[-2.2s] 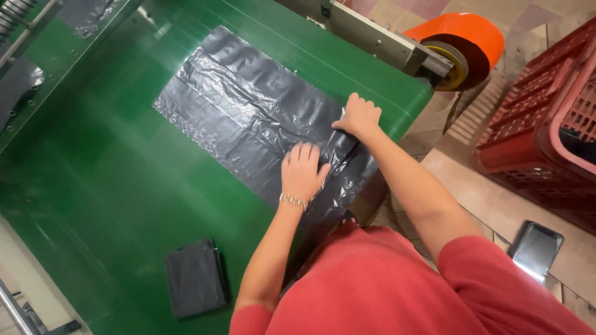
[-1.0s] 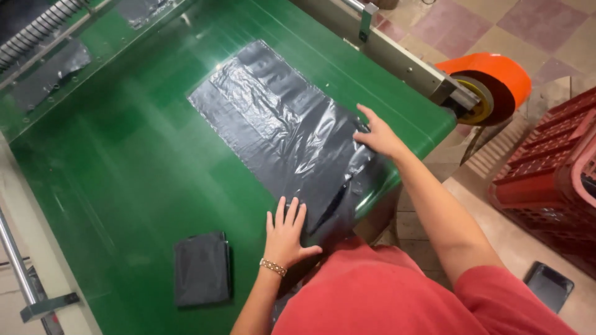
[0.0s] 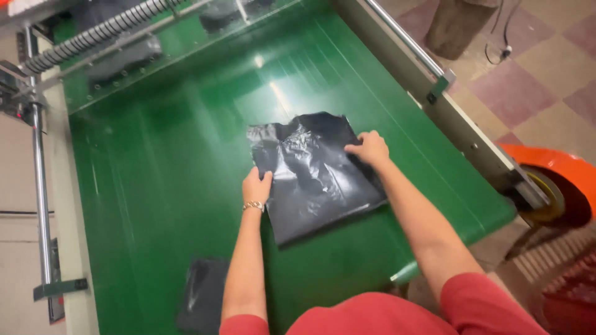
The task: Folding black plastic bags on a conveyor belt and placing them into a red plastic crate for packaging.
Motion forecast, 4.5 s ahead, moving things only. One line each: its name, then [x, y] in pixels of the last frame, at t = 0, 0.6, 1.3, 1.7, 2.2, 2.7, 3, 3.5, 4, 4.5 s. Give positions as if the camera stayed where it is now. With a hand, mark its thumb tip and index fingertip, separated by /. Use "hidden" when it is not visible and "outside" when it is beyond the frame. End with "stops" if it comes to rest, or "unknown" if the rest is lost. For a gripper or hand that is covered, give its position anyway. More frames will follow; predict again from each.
black plastic bag: [315, 177] [310, 171] [319, 194] [323, 198] [322, 194] [326, 199] [332, 200] [348, 199] [348, 200] [252, 285]
folded black plastic bag: [205, 296] [205, 296] [205, 296] [205, 296] [205, 296] [205, 296] [205, 296] [205, 296] [205, 296] [213, 286]
left hand: [267, 172]/[262, 177] [276, 173]/[261, 163] [240, 187]/[273, 179] [277, 226]/[264, 201] [261, 210]/[269, 205] [298, 245]/[292, 238] [310, 254]/[307, 255] [321, 186]/[319, 198] [327, 219]/[319, 215] [193, 283]/[178, 280]
right hand: [345, 149]/[359, 147] [336, 149]/[354, 139] [369, 166]/[363, 167] [376, 178]/[361, 169] [377, 170]/[364, 165] [386, 207]/[375, 202] [331, 247]/[316, 223] [368, 212]/[362, 211] [356, 217]/[363, 201] [268, 283]/[265, 269]

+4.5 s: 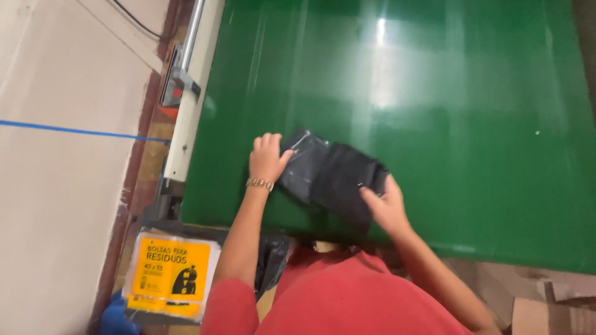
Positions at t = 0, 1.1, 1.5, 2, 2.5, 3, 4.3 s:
black plastic bag: [347, 183] [313, 170] [439, 263] outside outside outside hidden
left hand: [290, 152]/[281, 141] [309, 153]/[300, 145] [453, 246]/[455, 219] outside outside outside [327, 218]/[324, 210]
right hand: [363, 189]/[368, 177] [323, 166]/[349, 137] [452, 267]/[457, 246] outside outside outside [378, 228]/[372, 219]

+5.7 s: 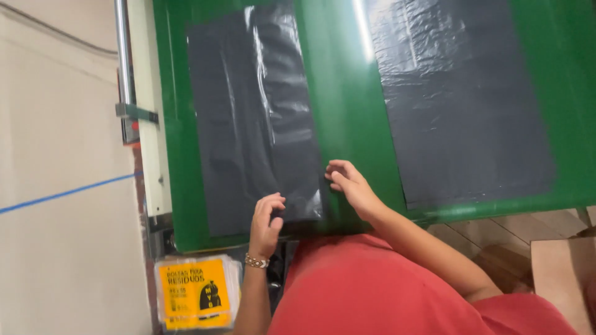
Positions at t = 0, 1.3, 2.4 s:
black plastic bag: [256, 121] [240, 136] [261, 84]
left hand: [281, 211]/[282, 205] [217, 204]/[215, 201] [245, 65]/[260, 71]
right hand: [334, 172]/[330, 161] [348, 196]/[333, 183] [300, 41]/[304, 25]

